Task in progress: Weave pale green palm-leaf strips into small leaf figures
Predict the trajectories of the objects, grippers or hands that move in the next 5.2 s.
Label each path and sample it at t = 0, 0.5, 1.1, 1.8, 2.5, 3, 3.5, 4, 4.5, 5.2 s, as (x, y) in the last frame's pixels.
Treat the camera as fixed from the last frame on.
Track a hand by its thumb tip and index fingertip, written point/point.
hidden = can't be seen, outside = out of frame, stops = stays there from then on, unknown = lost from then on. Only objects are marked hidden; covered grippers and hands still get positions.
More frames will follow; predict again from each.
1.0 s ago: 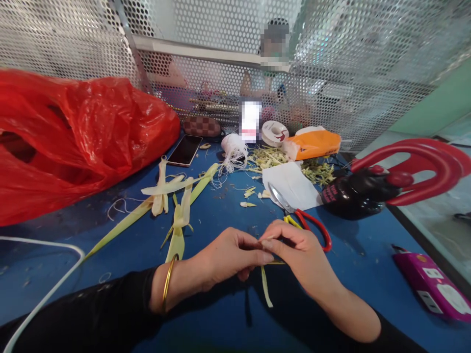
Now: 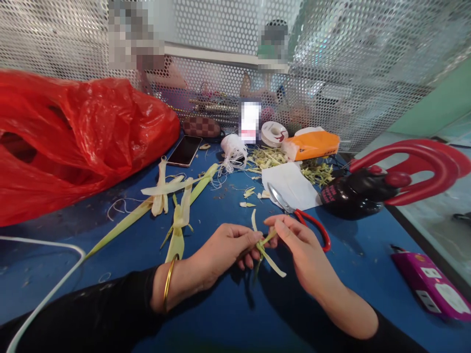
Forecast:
partly woven pale green palm-leaf figure: (261, 245) (262, 259) (259, 236) (259, 236) (262, 242) (255, 225) (257, 234) (257, 228) (264, 256) (261, 247)
left hand: (267, 232)/(265, 253) (275, 252)/(264, 261) (262, 229)/(262, 244) (266, 238)/(264, 237) (268, 239)/(266, 242) (261, 232)/(256, 223) (263, 239)/(259, 232) (261, 230)/(260, 227) (269, 251)/(268, 261) (266, 238)/(263, 253)
right hand: (272, 221)/(267, 227) (265, 230)/(273, 244) (285, 212)/(275, 213) (266, 230)/(269, 241) (278, 225)/(273, 223) (258, 252)/(245, 248) (261, 266)/(246, 269) (265, 235)/(265, 240) (268, 238)/(264, 239) (276, 218)/(272, 222)

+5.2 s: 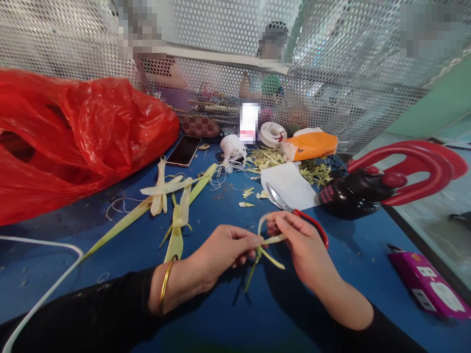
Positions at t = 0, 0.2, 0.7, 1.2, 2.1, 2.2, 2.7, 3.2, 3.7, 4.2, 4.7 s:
partly woven pale green palm-leaf figure: (261, 246) (254, 224) (257, 236) (254, 236) (253, 232) (254, 235) (254, 235) (253, 230) (253, 230) (247, 223) (244, 221)
left hand: (265, 238)/(263, 253) (253, 228)/(255, 230) (263, 237)/(258, 243) (259, 234)/(253, 242) (255, 221)/(254, 238) (258, 227)/(256, 239) (258, 229)/(256, 237) (254, 223)/(255, 232) (257, 226)/(260, 231) (248, 216)/(244, 227) (242, 215)/(240, 222)
right hand: (275, 218)/(271, 222) (273, 222)/(270, 216) (247, 242)/(250, 246) (255, 252)/(251, 264) (251, 240)/(248, 249) (251, 239)/(249, 248) (253, 241)/(249, 251) (257, 235)/(254, 240) (259, 237)/(253, 240) (253, 245)/(252, 240) (256, 238)/(254, 250)

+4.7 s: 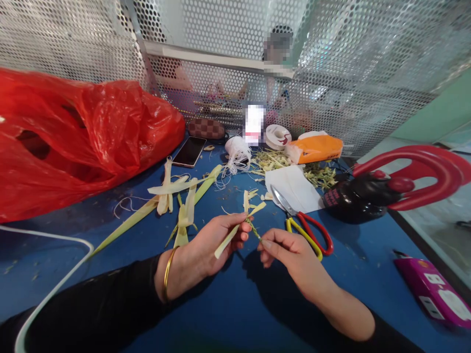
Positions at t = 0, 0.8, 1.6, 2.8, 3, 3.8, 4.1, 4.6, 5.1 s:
partly woven pale green palm-leaf figure: (249, 222) (250, 216) (250, 222) (258, 221) (259, 222) (259, 224) (259, 224) (262, 226) (256, 224)
left hand: (247, 216)/(245, 223) (255, 234)/(260, 228) (263, 236)/(260, 240) (263, 238)/(260, 242) (265, 239)/(261, 242) (269, 243)/(262, 245) (268, 242)/(261, 244) (266, 242)/(262, 244) (270, 237)/(258, 243)
right hand: (261, 239)/(258, 251) (263, 234)/(264, 239) (264, 232)/(268, 240) (260, 239)/(264, 246) (258, 242)/(265, 248) (262, 241)/(267, 250) (260, 238)/(265, 250) (265, 240)/(272, 250) (258, 241)/(266, 251)

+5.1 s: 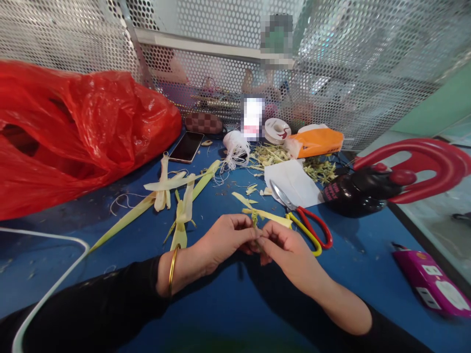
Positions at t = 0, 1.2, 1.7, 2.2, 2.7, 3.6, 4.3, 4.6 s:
partly woven pale green palm-leaf figure: (255, 219) (253, 218) (251, 215) (251, 216) (256, 223) (268, 224) (261, 230) (258, 230)
left hand: (269, 232)/(257, 238) (265, 228)/(257, 238) (265, 223)/(254, 234) (268, 226)/(256, 232) (266, 236)/(260, 238) (262, 225)/(268, 220) (269, 231)/(263, 231) (265, 227)/(260, 230)
right hand: (257, 237)/(265, 246) (253, 242)/(264, 256) (254, 239)/(261, 251) (260, 233)/(265, 247) (261, 233)/(260, 232) (266, 229)/(267, 230) (268, 231)/(267, 236) (272, 229)/(271, 236)

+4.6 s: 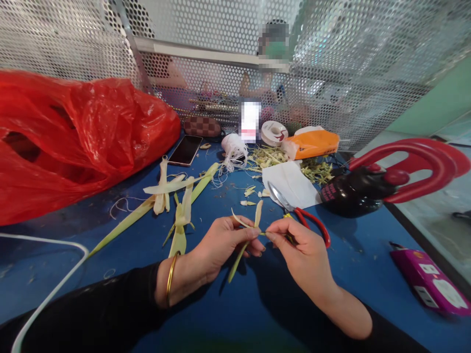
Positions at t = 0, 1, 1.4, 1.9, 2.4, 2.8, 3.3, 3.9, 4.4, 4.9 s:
partly woven pale green palm-leaf figure: (256, 231) (257, 236) (254, 226) (257, 232) (259, 241) (260, 244) (270, 238) (262, 228) (257, 227) (271, 243)
left hand: (263, 229)/(258, 232) (268, 235)/(257, 230) (257, 219)/(257, 223) (264, 231)/(258, 229) (270, 244)/(265, 245) (270, 247)/(264, 246) (279, 244)/(275, 246) (271, 232)/(266, 228) (260, 224)/(260, 223) (272, 248)/(275, 259)
right hand: (269, 230)/(269, 237) (264, 249)/(250, 258) (273, 235)/(267, 226) (270, 232)/(270, 247) (265, 231)/(265, 240) (266, 231)/(264, 240) (276, 229)/(273, 237) (273, 220)/(268, 226) (268, 238)/(270, 249) (269, 232)/(269, 240)

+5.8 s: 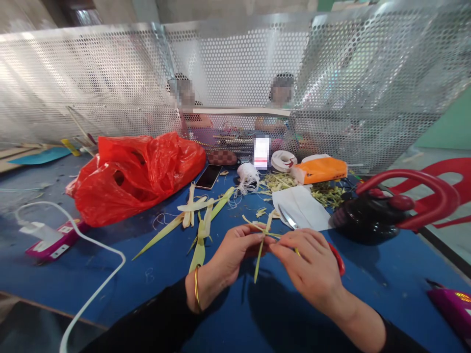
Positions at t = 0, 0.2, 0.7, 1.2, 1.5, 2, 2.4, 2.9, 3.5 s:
partly woven pale green palm-leaf figure: (265, 234) (271, 243) (283, 230) (270, 240) (267, 244) (275, 268) (274, 258) (272, 245) (269, 243)
left hand: (269, 235)/(267, 231) (275, 243)/(276, 241) (259, 229)/(259, 226) (275, 240)/(274, 237) (276, 244)/(274, 244) (284, 265)/(280, 273) (276, 256)/(276, 267) (276, 249)/(284, 244) (275, 241)/(274, 239)
right hand: (283, 247)/(270, 247) (285, 241)/(277, 231) (286, 231)/(287, 244) (274, 247)/(273, 257) (272, 252)/(271, 264) (278, 242)/(276, 241) (284, 247)/(281, 251) (280, 253)/(271, 254) (278, 264)/(263, 256)

